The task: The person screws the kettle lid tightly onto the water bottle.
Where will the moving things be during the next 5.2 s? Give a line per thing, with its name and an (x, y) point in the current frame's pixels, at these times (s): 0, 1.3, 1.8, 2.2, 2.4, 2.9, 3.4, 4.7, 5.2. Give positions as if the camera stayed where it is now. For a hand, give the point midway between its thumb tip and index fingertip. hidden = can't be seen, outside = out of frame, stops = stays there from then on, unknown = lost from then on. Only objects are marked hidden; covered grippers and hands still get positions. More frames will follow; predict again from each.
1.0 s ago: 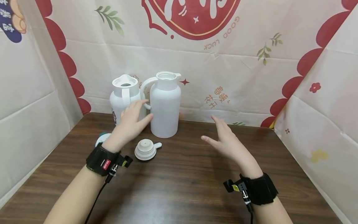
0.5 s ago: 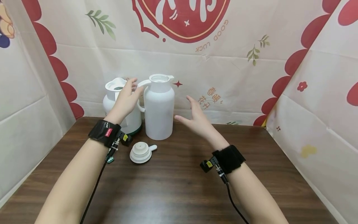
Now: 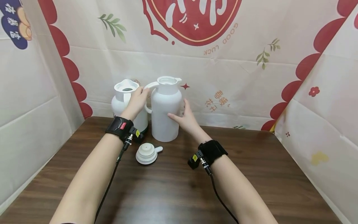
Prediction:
tall white thermos kettle: (166, 110) (173, 114) (174, 115) (175, 115) (176, 116) (182, 114) (187, 120) (194, 144) (195, 147)
left hand: (154, 88) (167, 99) (170, 100) (172, 102) (175, 103) (181, 104) (188, 112) (201, 144) (204, 147)
right hand: (182, 105) (184, 110) (187, 110) (188, 111) (189, 112) (195, 111) (201, 117) (210, 143) (211, 144)

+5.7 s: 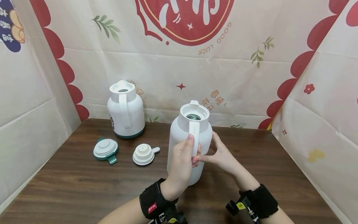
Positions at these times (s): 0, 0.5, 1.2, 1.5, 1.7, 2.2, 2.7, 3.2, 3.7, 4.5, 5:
left hand: (201, 145) (205, 144) (195, 140) (174, 129) (164, 126) (154, 132) (151, 135) (151, 135) (152, 136) (161, 148) (156, 154)
right hand: (206, 143) (207, 142) (223, 132) (215, 134) (211, 136) (197, 140) (202, 146) stops

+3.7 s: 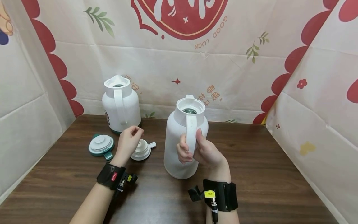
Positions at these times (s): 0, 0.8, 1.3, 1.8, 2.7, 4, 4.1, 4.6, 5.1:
white kettle lid with lever: (140, 150) (145, 151) (144, 150) (143, 150) (150, 122) (181, 90) (182, 88) (188, 83) (198, 82)
left hand: (148, 131) (157, 143) (153, 149) (152, 148) (154, 116) (166, 80) (167, 78) (176, 72) (184, 71)

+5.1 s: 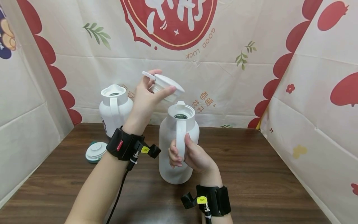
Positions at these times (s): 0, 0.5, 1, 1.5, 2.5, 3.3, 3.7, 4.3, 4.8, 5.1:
white kettle lid with lever: (167, 88) (177, 89) (180, 95) (181, 101) (182, 104) stops
left hand: (173, 79) (181, 85) (184, 91) (184, 99) (185, 104) (182, 108) (182, 106) (189, 104) (192, 104) (194, 106)

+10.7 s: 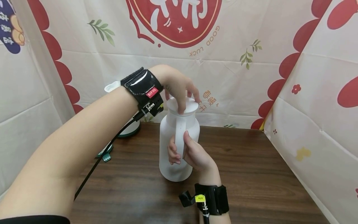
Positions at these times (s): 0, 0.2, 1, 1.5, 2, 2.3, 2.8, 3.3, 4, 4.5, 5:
left hand: (197, 109) (197, 109) (198, 102) (197, 102) (197, 101) (192, 105) (194, 108) (194, 108) (199, 100) (195, 106) (193, 108)

